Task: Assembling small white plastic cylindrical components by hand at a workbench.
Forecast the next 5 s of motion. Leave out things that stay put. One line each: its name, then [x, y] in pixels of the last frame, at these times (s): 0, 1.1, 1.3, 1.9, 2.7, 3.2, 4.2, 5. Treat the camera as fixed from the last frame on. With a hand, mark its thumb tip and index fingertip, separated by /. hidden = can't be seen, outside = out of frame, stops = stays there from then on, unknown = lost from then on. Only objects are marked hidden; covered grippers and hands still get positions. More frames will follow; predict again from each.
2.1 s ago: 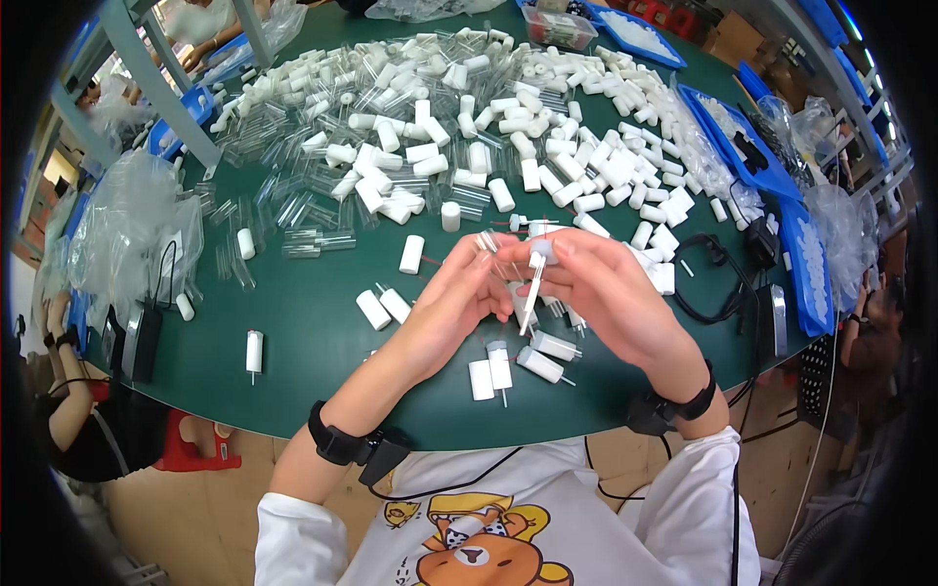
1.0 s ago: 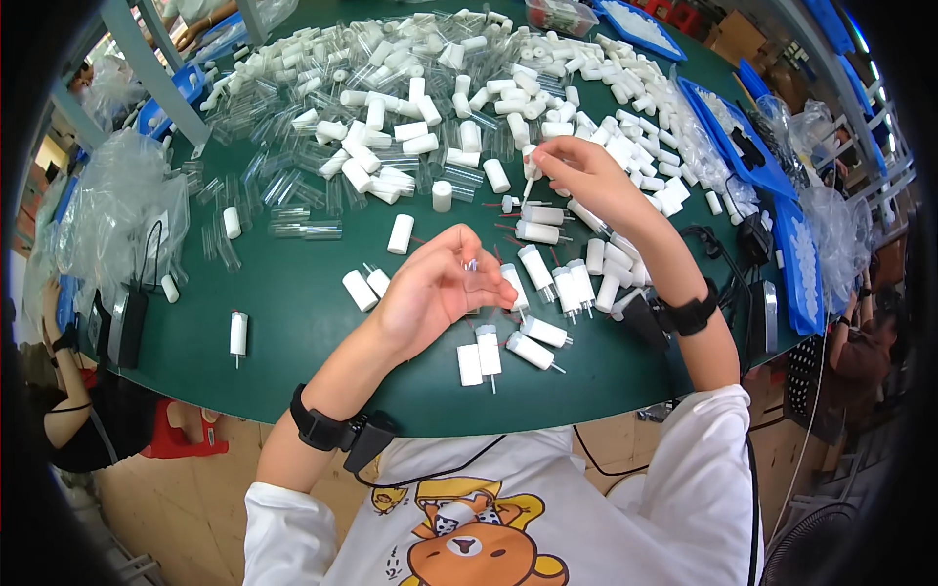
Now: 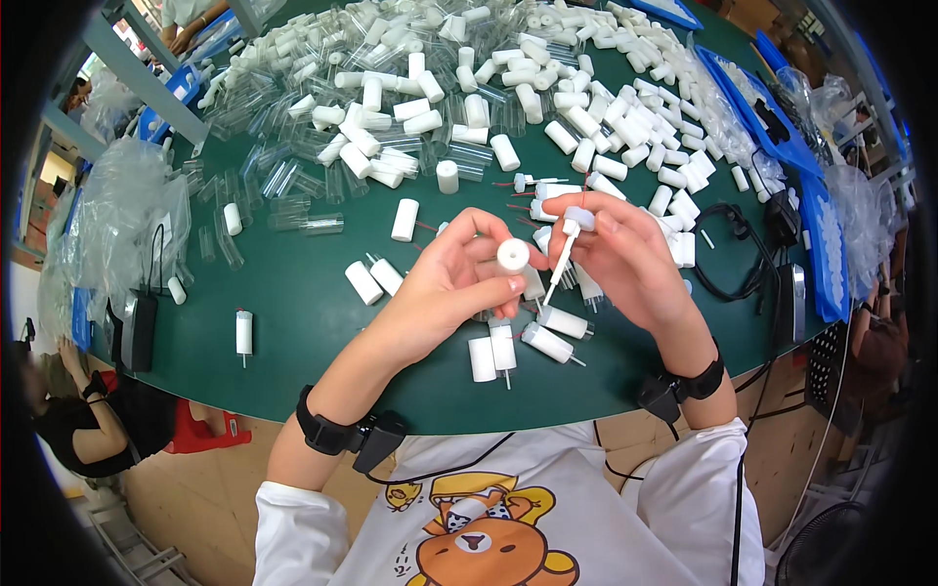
white foam cylinder: [513, 256] [509, 261] [513, 262] [515, 259] [522, 283] [528, 296] [537, 299] [552, 246]
capped rod with red wires: [569, 242] [556, 261] [564, 257] [538, 278] [543, 285] [539, 287] [543, 277] [585, 238]
clear plastic tube: [484, 272] hidden hidden hidden hidden hidden [501, 294] [496, 289]
left hand: [521, 276]/[516, 244] [509, 249]/[530, 236] [510, 252]/[527, 239] [515, 249]/[529, 233] [520, 272]/[542, 269] [526, 289]/[542, 264] [522, 305]/[533, 264] [497, 251]/[506, 268]
right hand: [599, 220]/[552, 210] [592, 250]/[547, 221] [582, 259]/[548, 236] [542, 286]/[538, 240] [544, 297]/[545, 259] [537, 297]/[543, 270] [550, 262]/[533, 243] [556, 267]/[557, 224]

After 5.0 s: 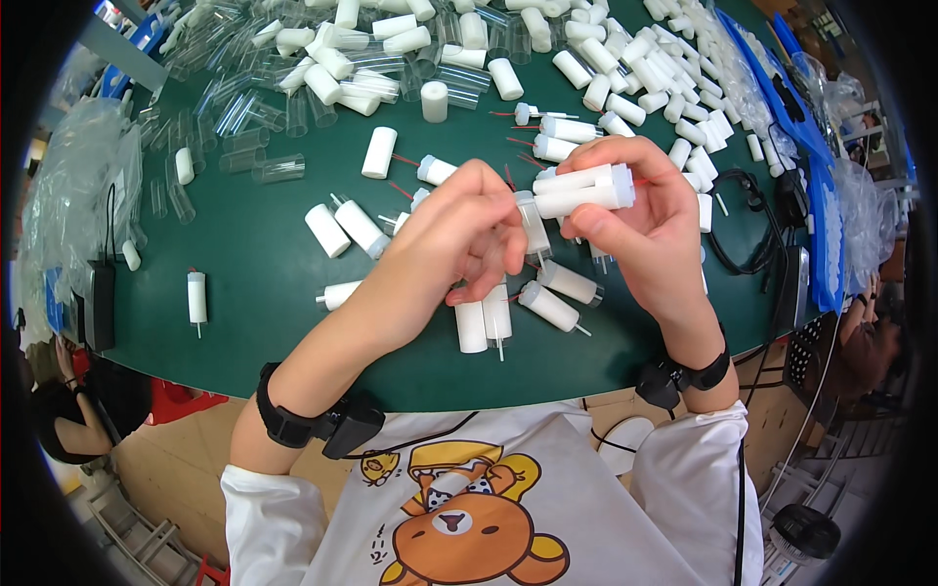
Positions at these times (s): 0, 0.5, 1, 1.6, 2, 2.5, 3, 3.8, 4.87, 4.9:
white foam cylinder: [573, 192] [585, 217] [578, 242] [540, 243] [535, 268] [495, 269] [490, 273] [635, 160] hidden hidden
capped rod with red wires: [616, 186] [628, 215] [615, 241] [562, 213] [552, 234] [511, 242] [506, 252] [623, 143] hidden hidden
clear plastic tube: [495, 242] [520, 226] [541, 246] [528, 257] [526, 281] [491, 277] [488, 278] [639, 162] hidden hidden
left hand: [500, 193]/[508, 215] [508, 218]/[518, 204] [533, 232]/[532, 236] [541, 246]/[578, 255] [532, 246]/[556, 309] [500, 207]/[531, 275] [505, 207]/[544, 225] [426, 128]/[511, 187] [381, 118]/[429, 139] [382, 118]/[428, 138]
right hand: [576, 220]/[580, 164] [577, 241]/[589, 194] [561, 275]/[574, 227] [566, 258]/[576, 188] [562, 267]/[574, 222] [538, 279]/[541, 244] [519, 288]/[541, 248] [619, 159]/[621, 135] [549, 154]/[563, 119] [544, 152]/[555, 117]

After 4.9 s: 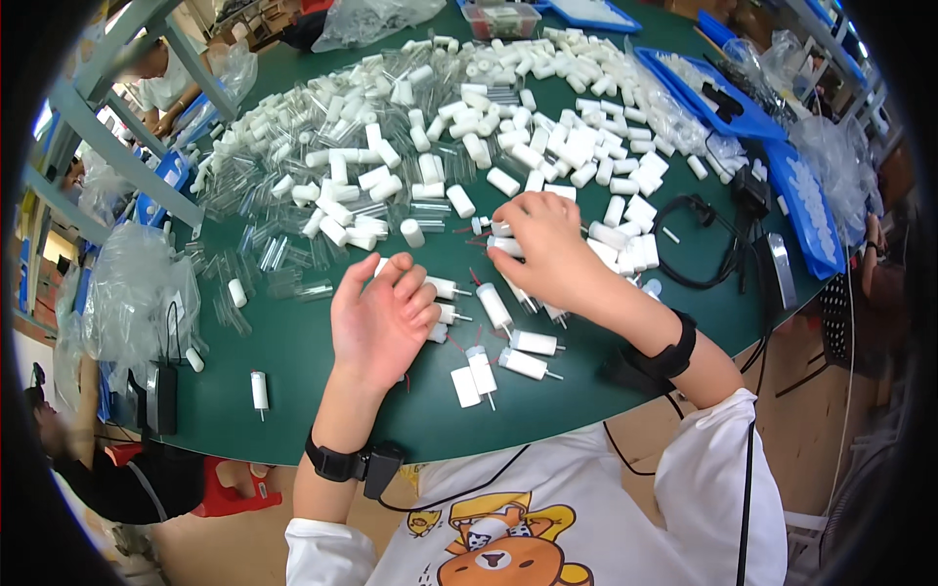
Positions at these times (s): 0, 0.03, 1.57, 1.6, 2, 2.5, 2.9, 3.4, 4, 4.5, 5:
capped rod with red wires: [482, 224] [482, 224] hidden hidden [546, 93] [497, 260] [507, 276] [603, 175] [588, 192] [571, 210] [524, 289]
clear plastic tube: hidden hidden hidden hidden hidden [447, 256] [443, 286] [443, 311] [431, 321] [445, 315] hidden
white foam cylinder: hidden hidden hidden hidden hidden hidden hidden hidden hidden [530, 209] [472, 292]
left hand: [373, 256]/[404, 265] [373, 256]/[403, 264] [392, 271]/[409, 268] [393, 271]/[409, 268] [385, 268]/[410, 269] [432, 272]/[459, 262] [434, 273]/[448, 288] [430, 286]/[464, 284] [429, 289]/[454, 295] [450, 288]/[470, 295] [460, 288]/[484, 276]
right hand: [500, 250]/[505, 220] [497, 249]/[499, 220] [521, 75]/[532, 81] [525, 75]/[536, 81] [532, 68]/[537, 81] [495, 222]/[463, 239] [505, 244]/[472, 263] [605, 145]/[584, 160] [620, 166]/[627, 179] [571, 178]/[548, 203] [526, 262]/[497, 290]

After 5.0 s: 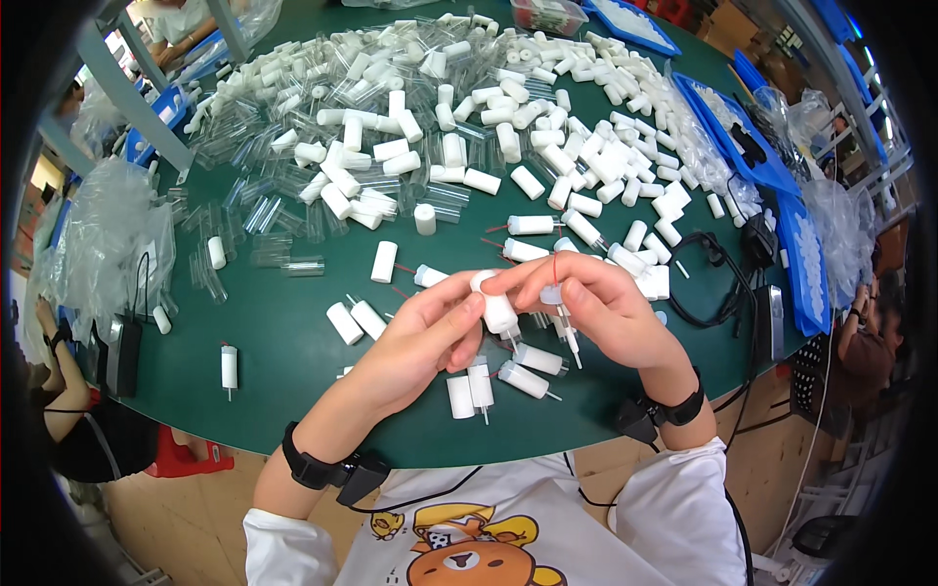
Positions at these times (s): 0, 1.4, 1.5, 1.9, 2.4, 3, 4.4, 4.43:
capped rod with red wires: [560, 314] [544, 319] [531, 329] [523, 331] [519, 324] [503, 334] [499, 313] [498, 313]
white foam cylinder: [494, 302] [490, 316] [477, 307] [497, 305] [505, 328] [491, 321] [498, 337] [496, 336]
left hand: [479, 294]/[503, 283] [493, 312]/[501, 311] [485, 302]/[491, 304] [499, 320]/[502, 315] [498, 312]/[520, 306] [493, 317]/[497, 301] [495, 337]/[495, 257] [491, 338]/[489, 253]
right hand: [564, 284]/[526, 307] [536, 307]/[519, 291] [530, 315]/[513, 303] [520, 324]/[505, 308] [511, 324]/[503, 303] [495, 344]/[491, 317] [509, 296]/[500, 289] [510, 295]/[499, 289]

